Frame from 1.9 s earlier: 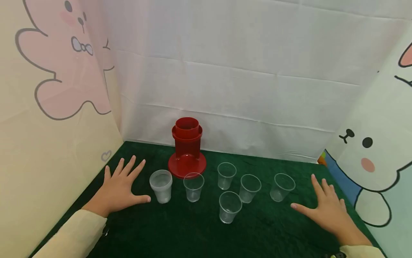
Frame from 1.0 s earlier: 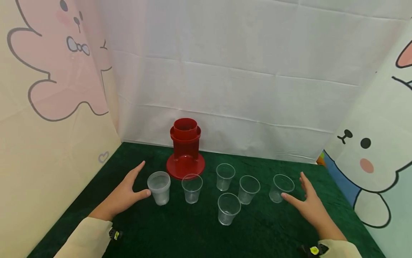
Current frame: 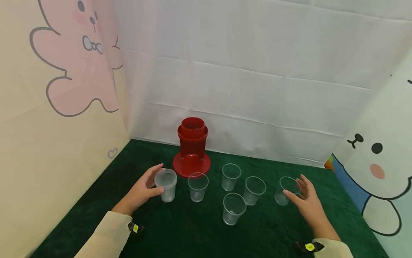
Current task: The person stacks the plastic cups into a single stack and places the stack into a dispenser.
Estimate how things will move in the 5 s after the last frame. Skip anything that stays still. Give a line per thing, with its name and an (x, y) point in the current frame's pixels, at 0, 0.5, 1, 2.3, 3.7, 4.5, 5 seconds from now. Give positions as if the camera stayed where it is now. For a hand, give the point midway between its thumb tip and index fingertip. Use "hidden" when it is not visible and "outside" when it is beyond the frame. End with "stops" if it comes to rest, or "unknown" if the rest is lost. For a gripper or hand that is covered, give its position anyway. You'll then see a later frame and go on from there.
clear plastic cup: (287, 191) (287, 191) (287, 191) (287, 189) (286, 158) (246, 151) (223, 153)

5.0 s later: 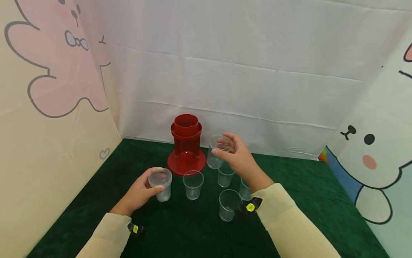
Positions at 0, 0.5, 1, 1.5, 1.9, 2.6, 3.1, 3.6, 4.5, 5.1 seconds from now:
clear plastic cup: (218, 150) (201, 151) (186, 154) (168, 158) (166, 161) (161, 166) (160, 173) (161, 178) hidden hidden
right hand: (216, 141) (198, 141) (184, 145) (164, 149) (162, 152) (157, 157) (156, 165) (160, 167) (191, 166) (228, 163)

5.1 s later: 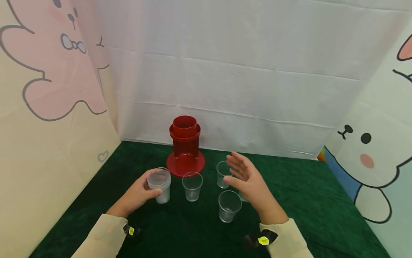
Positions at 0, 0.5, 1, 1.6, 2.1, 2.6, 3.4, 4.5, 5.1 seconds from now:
clear plastic cup: (243, 196) (243, 196) (243, 196) (243, 196) (243, 196) (250, 187) (252, 186) (253, 179) (247, 171)
right hand: (227, 164) (250, 164) (257, 170) (254, 174) (247, 178) (247, 177) (250, 179) (254, 171) (248, 164)

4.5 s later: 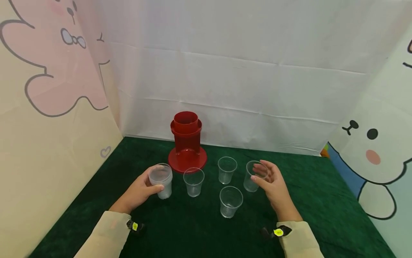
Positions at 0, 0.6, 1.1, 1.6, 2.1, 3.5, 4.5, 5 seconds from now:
clear plastic cup: (254, 176) (249, 168) (241, 162) (226, 157) (208, 155) (161, 160) (156, 163) (158, 170)
right hand: (256, 168) (249, 160) (240, 155) (225, 149) (205, 148) (158, 153) (153, 154) (155, 162)

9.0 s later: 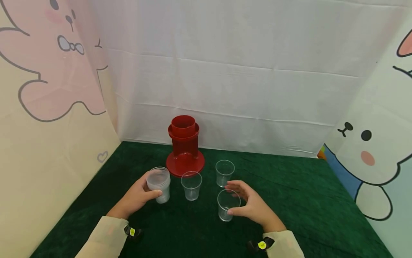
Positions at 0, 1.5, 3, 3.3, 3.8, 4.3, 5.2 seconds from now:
clear plastic cup: (228, 205) (230, 197) (229, 183) (226, 178) (213, 169) (197, 166) (180, 160)
right hand: (226, 194) (227, 190) (231, 170) (227, 165) (210, 158) (194, 155) (176, 151)

